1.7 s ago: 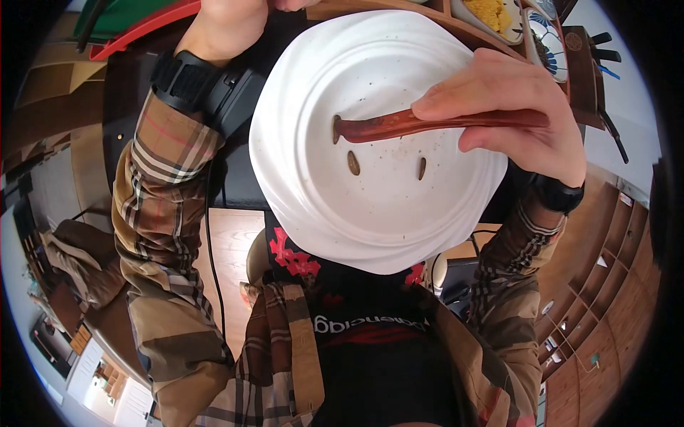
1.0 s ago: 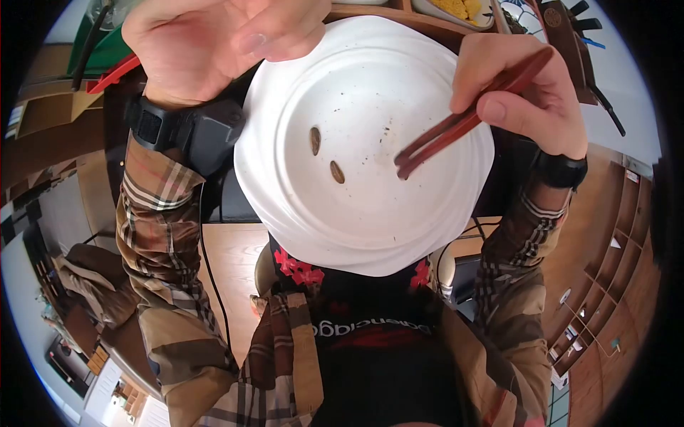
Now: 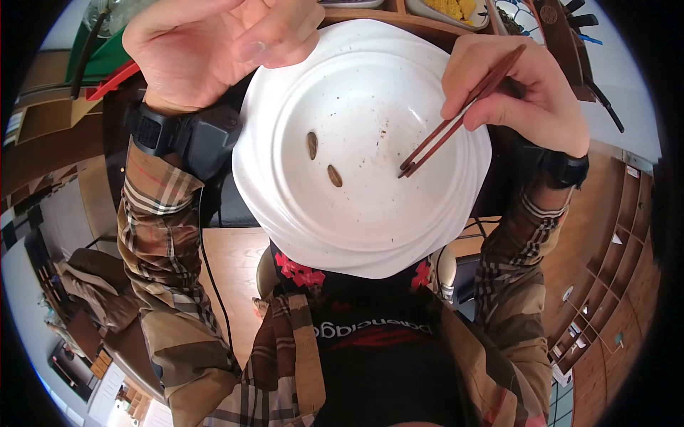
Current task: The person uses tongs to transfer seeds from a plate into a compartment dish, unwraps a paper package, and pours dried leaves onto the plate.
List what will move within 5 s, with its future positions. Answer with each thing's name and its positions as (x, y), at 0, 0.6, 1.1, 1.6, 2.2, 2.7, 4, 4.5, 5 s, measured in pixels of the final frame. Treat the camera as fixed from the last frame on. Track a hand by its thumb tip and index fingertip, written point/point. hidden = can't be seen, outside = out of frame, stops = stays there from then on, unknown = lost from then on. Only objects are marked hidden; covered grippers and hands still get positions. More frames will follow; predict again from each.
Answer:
reddish wooden tongs: (462, 113) (464, 54) outside (403, 117) (406, 101) (433, 67) (417, 129) (411, 129) (418, 97)
sunflower seed: (406, 171) (373, 93) hidden hidden hidden hidden hidden hidden hidden
sunflower seed: (312, 145) (312, 145) (312, 145) (312, 145) (304, 130) (330, 102) hidden hidden hidden
sunflower seed: (335, 175) (335, 175) (335, 175) (335, 175) (335, 175) (335, 175) (323, 171) (312, 158) (314, 143)
right hand: (467, 132)/(458, 112) (495, 44)/(468, 22) outside (434, 142)/(398, 110) (433, 119)/(408, 91) (444, 73)/(420, 56) (439, 166)/(408, 127) (431, 149)/(398, 121) (434, 120)/(405, 83)

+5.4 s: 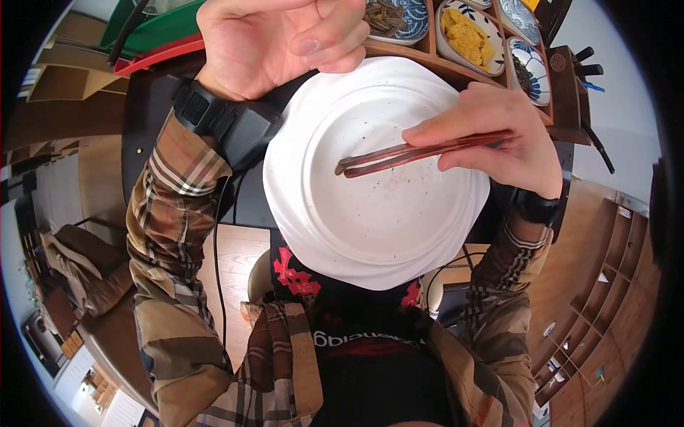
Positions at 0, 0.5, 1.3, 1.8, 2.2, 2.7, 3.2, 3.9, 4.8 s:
reddish wooden tongs: (427, 151) (437, 127) (429, 147) (476, 91) (489, 34) (491, 96) (469, 92) (527, 65) (544, 53)
sunflower seed: (341, 167) (342, 153) (345, 167) (384, 98) hidden hidden hidden hidden hidden
left hand: outside outside outside outside outside outside outside outside/(353, 1) outside/(340, 2)
right hand: (441, 165)/(421, 139) (448, 138)/(429, 116) (439, 159)/(422, 138) (496, 97)/(480, 77) (513, 47)/(499, 28) (512, 64)/(490, 80) (474, 74)/(466, 79) (567, 59)/(536, 53) (570, 53)/(553, 46)

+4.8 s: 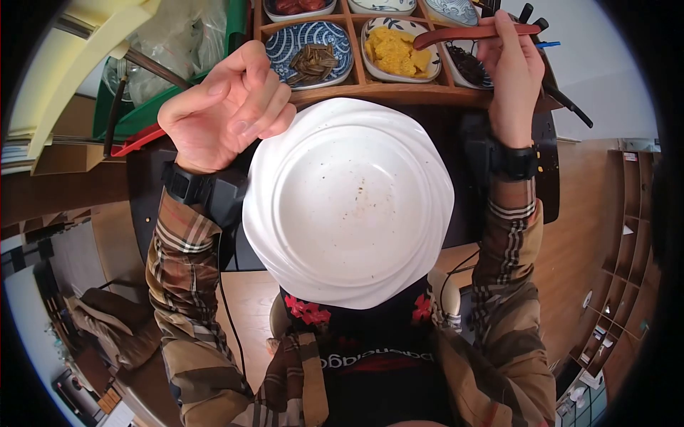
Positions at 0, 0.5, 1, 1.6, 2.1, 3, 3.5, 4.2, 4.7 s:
reddish wooden tongs: (476, 32) (465, 31) (489, 26) (526, 28) (502, 33) (480, 10) (467, 30) stops
left hand: (214, 80)/(248, 82) (215, 80)/(245, 82) (208, 85)/(243, 92) (211, 86)/(245, 90) (212, 90)/(236, 98) (211, 87)/(239, 90) (211, 89)/(243, 93) (213, 86)/(240, 93) (213, 86)/(246, 88)
right hand: (501, 19)/(483, 20) (491, 13)/(470, 18) (516, 13)/(506, 17) (536, 18)/(529, 11) (526, 18)/(513, 18) (497, 32)/(490, 10) (488, 44)/(498, 46) (532, 28)/(524, 12) (498, 96)/(547, 49)

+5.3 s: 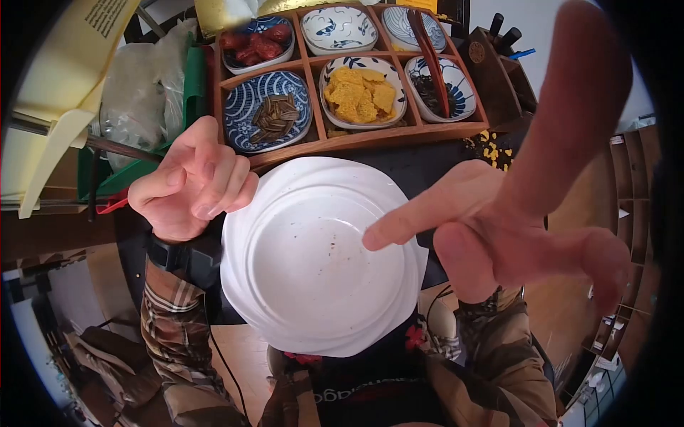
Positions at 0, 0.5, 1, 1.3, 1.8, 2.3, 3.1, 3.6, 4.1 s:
left hand: (177, 173)/(192, 170) (170, 172)/(196, 172) (168, 175)/(196, 172) (167, 177)/(198, 173) (168, 178)/(197, 177) (200, 179)/(232, 164) outside outside outside
right hand: (357, 209)/(391, 244) (551, 279)/(622, 283) (488, 110)/(530, 55) (468, 112)/(488, 71) (467, 87)/(443, 18) (427, 70)/(430, 16) (448, 70)/(450, 48) (435, 68)/(432, 52) (441, 69)/(439, 52)

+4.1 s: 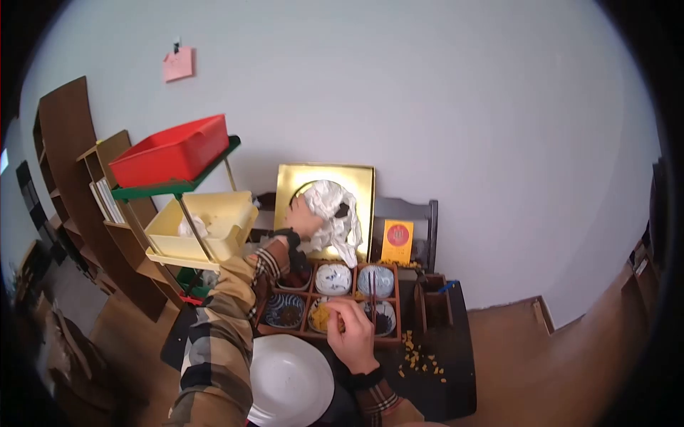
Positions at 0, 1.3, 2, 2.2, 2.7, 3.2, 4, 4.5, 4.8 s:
left hand: (319, 219)/(300, 195) (301, 233)/(302, 226) (274, 253)/(277, 247) (267, 264)/(269, 260) (285, 246)/(288, 231) (305, 235)/(299, 217) (317, 215)/(301, 196) (308, 205)/(294, 197) (316, 205)/(304, 196)
right hand: (336, 310)/(332, 304) (169, 420)/(164, 418) (168, 404)/(172, 411) (209, 422)/outside (372, 285)/(381, 283) (341, 218)/(359, 207) (329, 213)/(348, 194) (344, 219)/(363, 203) (344, 219)/(363, 205)

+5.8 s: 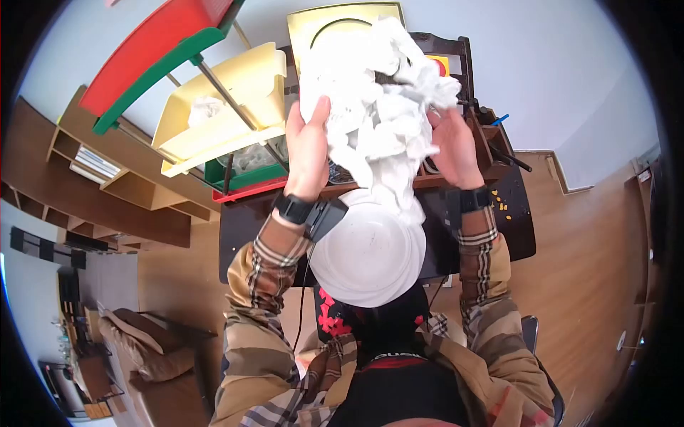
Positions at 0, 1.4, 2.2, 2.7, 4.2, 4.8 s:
tea cake wrapped in white paper: (369, 96) (368, 156) (366, 158) (372, 160) (382, 161) (394, 158)
left hand: (324, 99)/(326, 93) (316, 159)/(331, 145) (332, 153)/(338, 147) (340, 136)/(349, 144) (350, 128)/(352, 122) (343, 125)/(353, 121)
right hand: (449, 100)/(421, 89) (418, 158)/(413, 140) (405, 186)/(406, 160) (426, 183)/(426, 158) (434, 147)/(417, 136) (425, 149)/(413, 134)

